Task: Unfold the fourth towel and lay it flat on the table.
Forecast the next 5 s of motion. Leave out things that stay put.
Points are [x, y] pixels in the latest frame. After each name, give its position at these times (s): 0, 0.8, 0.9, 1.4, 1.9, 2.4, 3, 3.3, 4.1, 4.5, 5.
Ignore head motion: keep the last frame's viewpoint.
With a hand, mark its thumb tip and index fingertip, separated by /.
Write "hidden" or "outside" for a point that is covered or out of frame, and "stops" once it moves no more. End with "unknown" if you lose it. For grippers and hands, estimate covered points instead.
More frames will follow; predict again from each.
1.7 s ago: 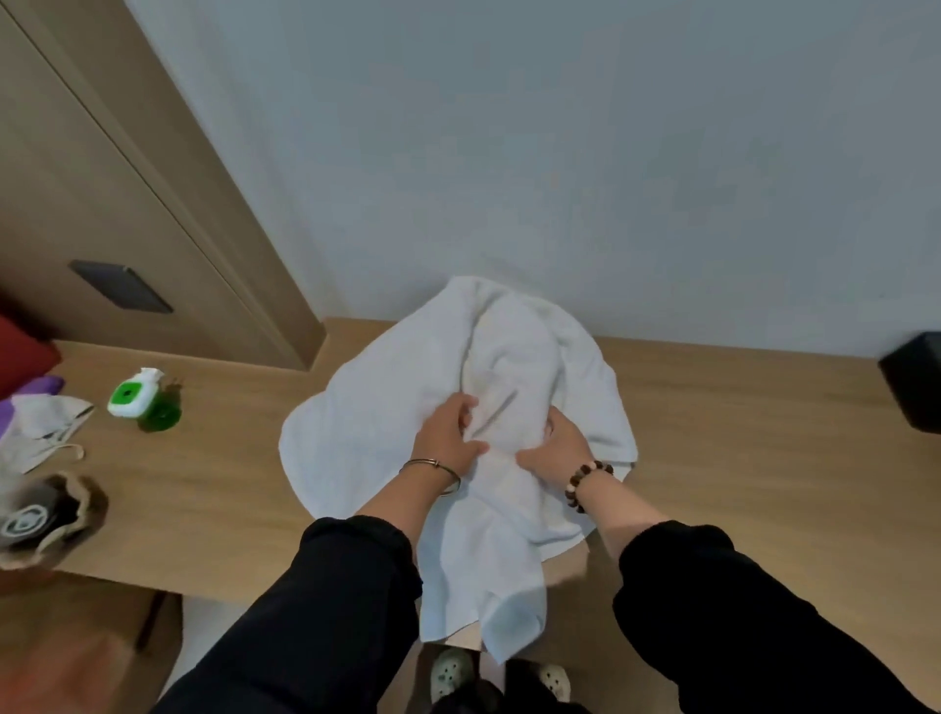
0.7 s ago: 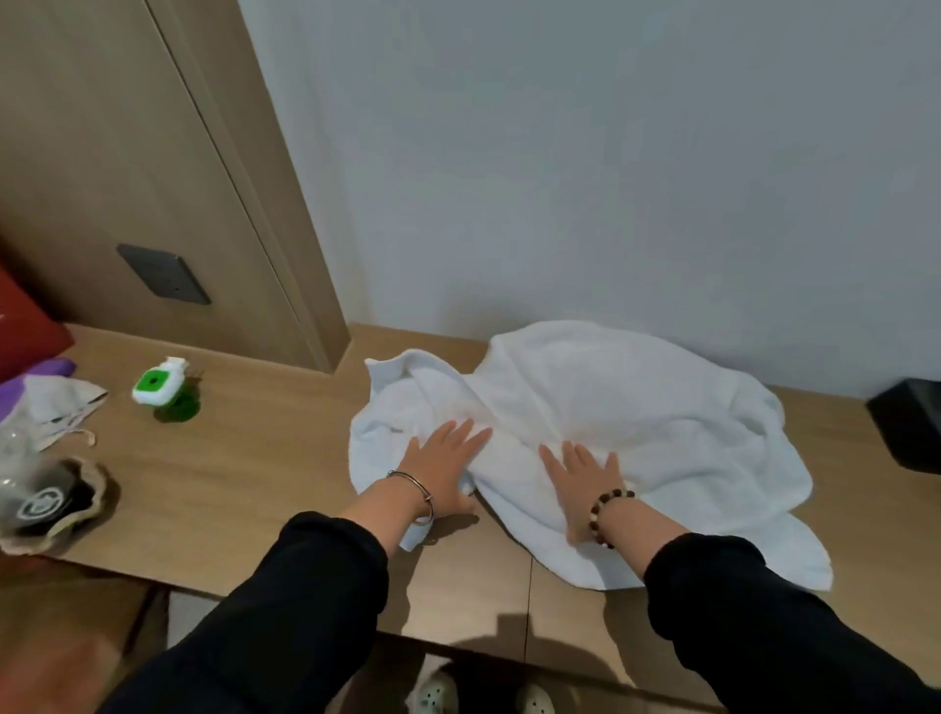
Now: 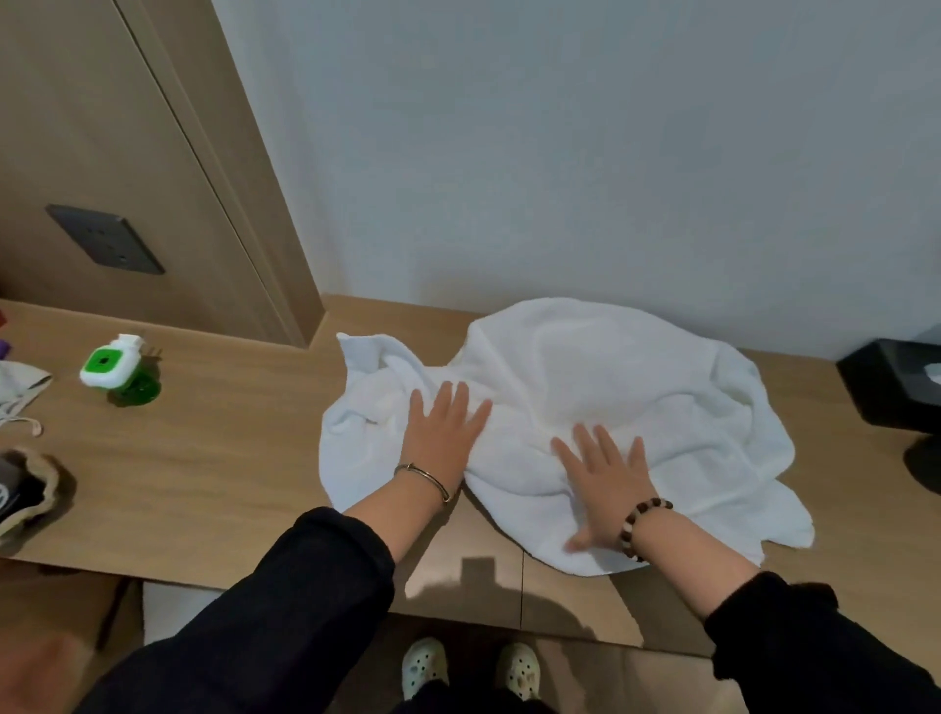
white towel: [566, 420] [562, 448] [541, 459] [548, 344] [545, 358] [552, 362] [548, 434] [594, 396] [605, 339] [529, 345] [565, 333]
left hand: [466, 442]/[491, 390] [492, 459]/[482, 449] [496, 421]/[475, 415] [502, 377]/[486, 319] [484, 353]/[479, 344] [437, 270]/[355, 256] [454, 399]/[465, 363] [387, 303]/[395, 289] [366, 243]/[389, 223] [492, 374]/[517, 332] [473, 290]/[481, 295]
right hand: [563, 540]/[555, 435] [634, 472]/[630, 476] [641, 419]/[633, 419] [545, 388]/[574, 339] [602, 386]/[598, 387] [575, 370]/[628, 314] [639, 425]/[642, 420] [768, 365]/[770, 343] [769, 311]/[758, 320] [544, 381]/[540, 334] [569, 368]/[569, 378]

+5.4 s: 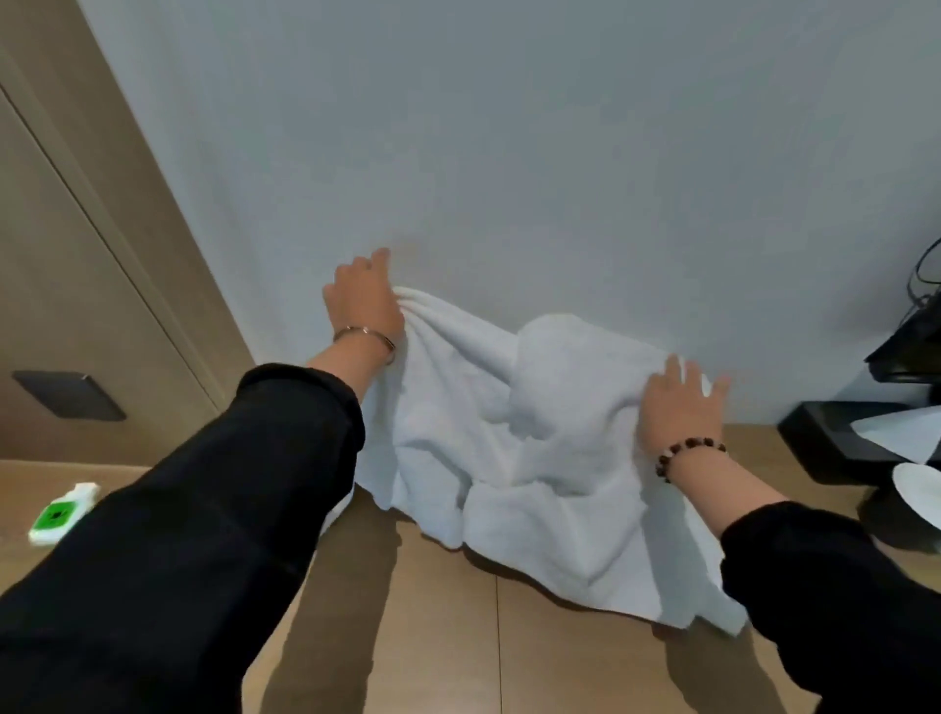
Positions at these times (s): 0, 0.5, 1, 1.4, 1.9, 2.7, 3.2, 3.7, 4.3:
white towel: [529, 456] [503, 467] [512, 469] [528, 571] [518, 591] [508, 591] [522, 595] [555, 437] [531, 468]
left hand: [373, 296]/[385, 263] [450, 548]/[456, 475] [440, 491]/[446, 490] [476, 583]/[485, 589] [454, 516]/[440, 535] [432, 556]/[413, 543] [447, 591]/[450, 558] [412, 391]/[433, 333] [411, 559]/[418, 499]
right hand: [660, 408]/[658, 373] [563, 566]/[546, 550] [658, 513]/[656, 513] [650, 568]/[660, 577] [616, 581]/[619, 582] [625, 435]/[637, 429] [556, 543]/[530, 522] [673, 351]/[672, 317] [558, 583]/[534, 536]

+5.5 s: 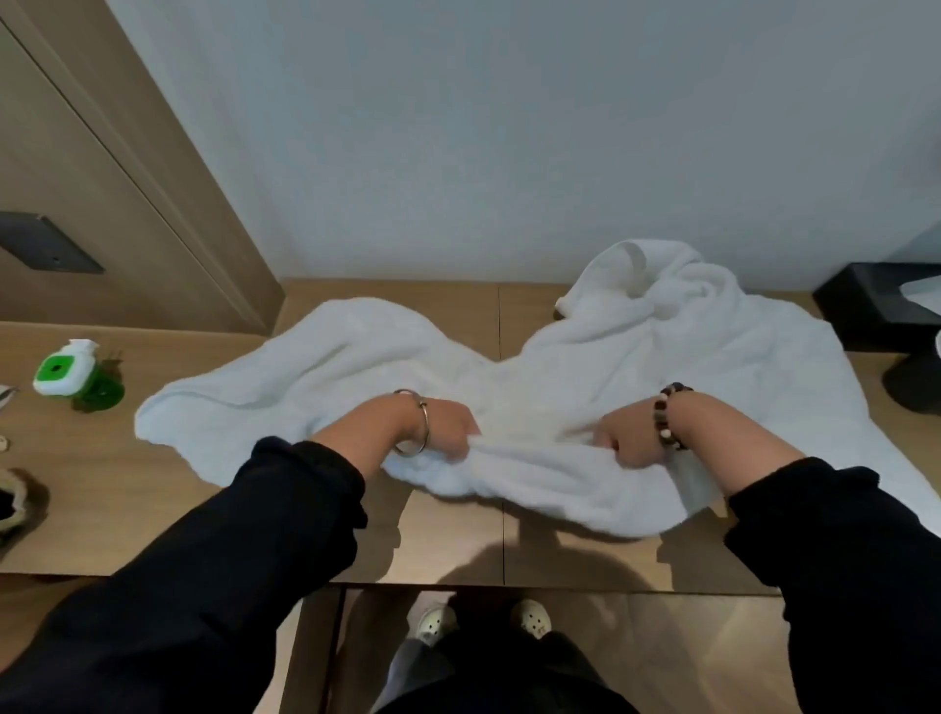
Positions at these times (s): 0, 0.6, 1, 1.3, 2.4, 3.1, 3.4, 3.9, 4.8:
white towel: [544, 412] [519, 464] [503, 461] [465, 477] [403, 436] [438, 330] [419, 308] [346, 344] [428, 397]
left hand: [460, 459]/[465, 466] [368, 398]/[377, 385] [374, 461]/[385, 451] [380, 467]/[387, 462] [228, 242]/[243, 265] [347, 303]/[337, 241] [284, 181]/[301, 190] outside [325, 176]/[321, 191]
right hand: [629, 446]/[628, 467] [531, 418]/[529, 409] [522, 375]/[521, 381] [392, 388]/[415, 399] [422, 238]/[431, 258] [374, 137]/[360, 154] outside [293, 243]/[284, 218] [407, 207]/[411, 211]

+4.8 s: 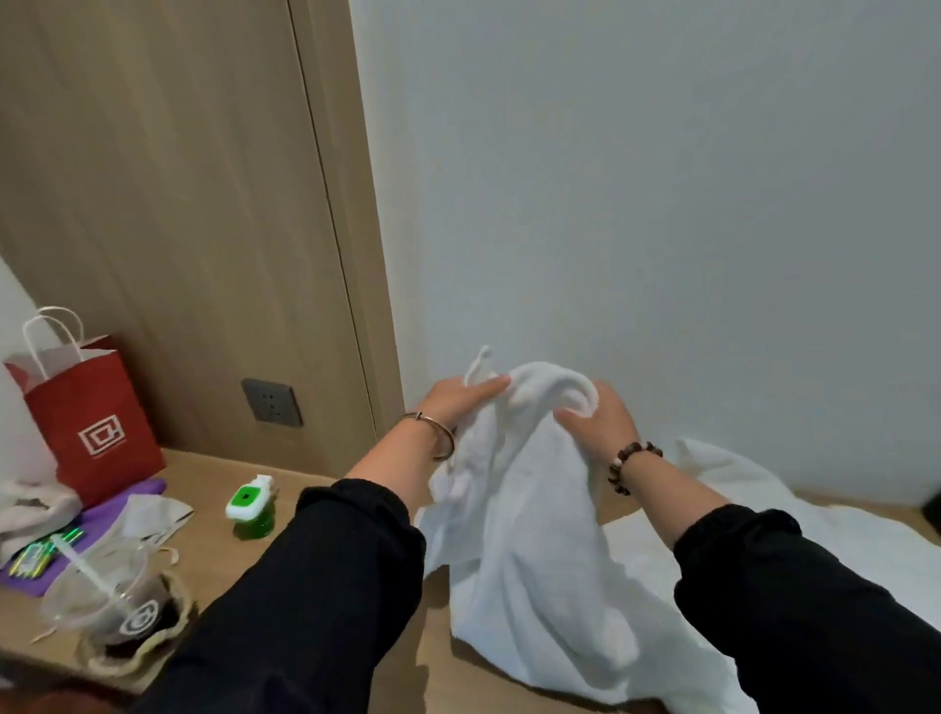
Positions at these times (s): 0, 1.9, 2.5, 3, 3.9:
white towel: [566, 559] [669, 608] [702, 570] [721, 498] [767, 209]
left hand: [510, 384]/[497, 391] [555, 508]/[541, 531] [570, 504]/[556, 527] [638, 290]/[636, 322] outside
right hand: [558, 406]/[559, 409] [691, 486]/[691, 499] [799, 385]/[811, 390] [759, 308]/[739, 315] outside

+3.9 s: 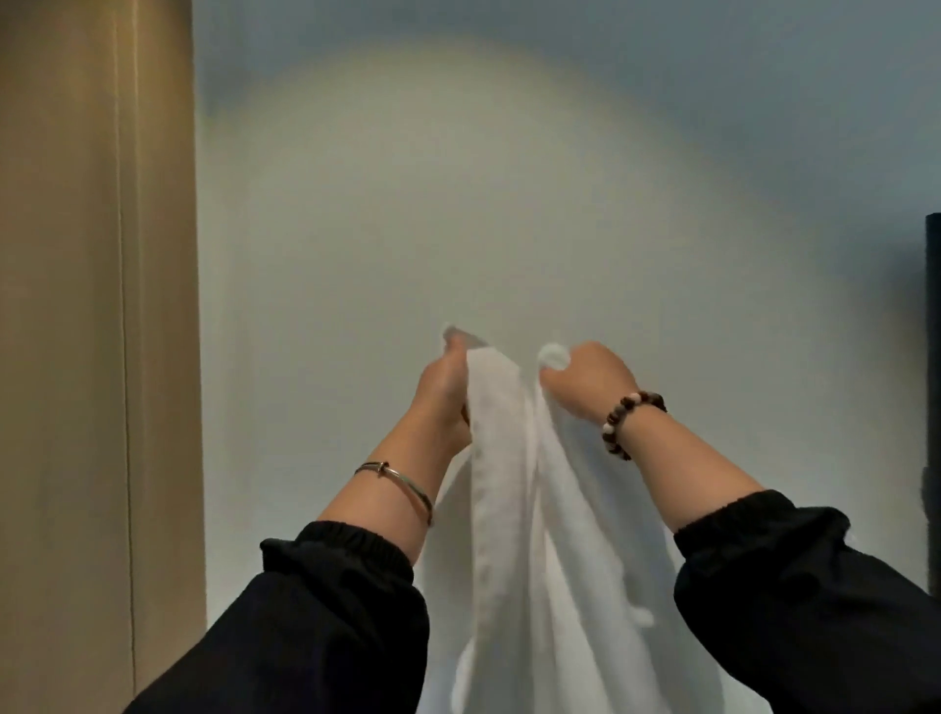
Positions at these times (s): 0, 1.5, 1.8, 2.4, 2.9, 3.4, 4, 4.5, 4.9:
white towel: [544, 574] outside outside [552, 652] outside outside outside outside outside
left hand: [458, 326]/[496, 355] [468, 536]/[476, 541] [461, 525]/[477, 554] [426, 402]/[438, 417] [484, 584]/[493, 596] [508, 647]/[549, 660] [512, 644]/[533, 674] [515, 658]/[529, 709] [529, 677]/[543, 706]
right hand: [551, 360]/[568, 384] [535, 630]/[520, 622] [545, 581]/[548, 603] [594, 420]/[600, 444] [553, 562]/[552, 585] [539, 646]/[536, 626] [522, 655]/[538, 669] [525, 644]/[536, 657] [527, 654]/[543, 662]

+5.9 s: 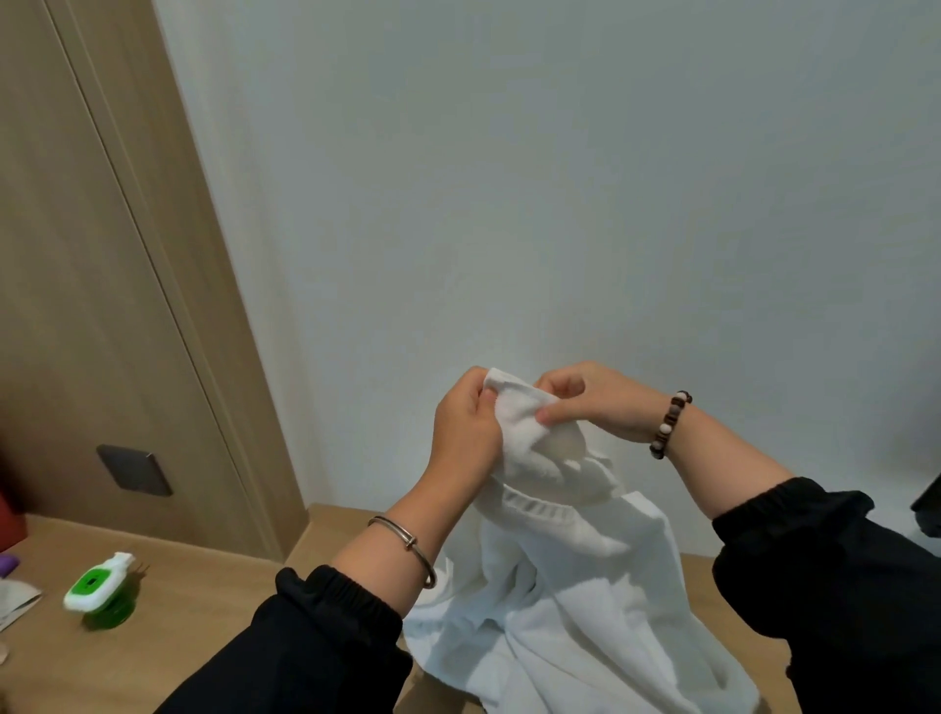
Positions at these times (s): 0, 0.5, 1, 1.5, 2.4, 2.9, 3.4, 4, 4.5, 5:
white towel: [559, 574] [560, 571] [572, 602] [525, 654] outside outside outside outside outside [468, 713]
left hand: [485, 388]/[497, 405] [483, 357]/[489, 383] [489, 479]/[469, 466] [404, 596]/[407, 588] outside outside outside [202, 684]/outside [229, 539]/[235, 546] [417, 534]/[399, 490]
right hand: [533, 422]/[542, 419] [540, 472]/[542, 461] [564, 513]/[574, 493] [546, 575]/[548, 575] outside outside outside outside [594, 648]/[579, 638] [546, 519]/[536, 508]

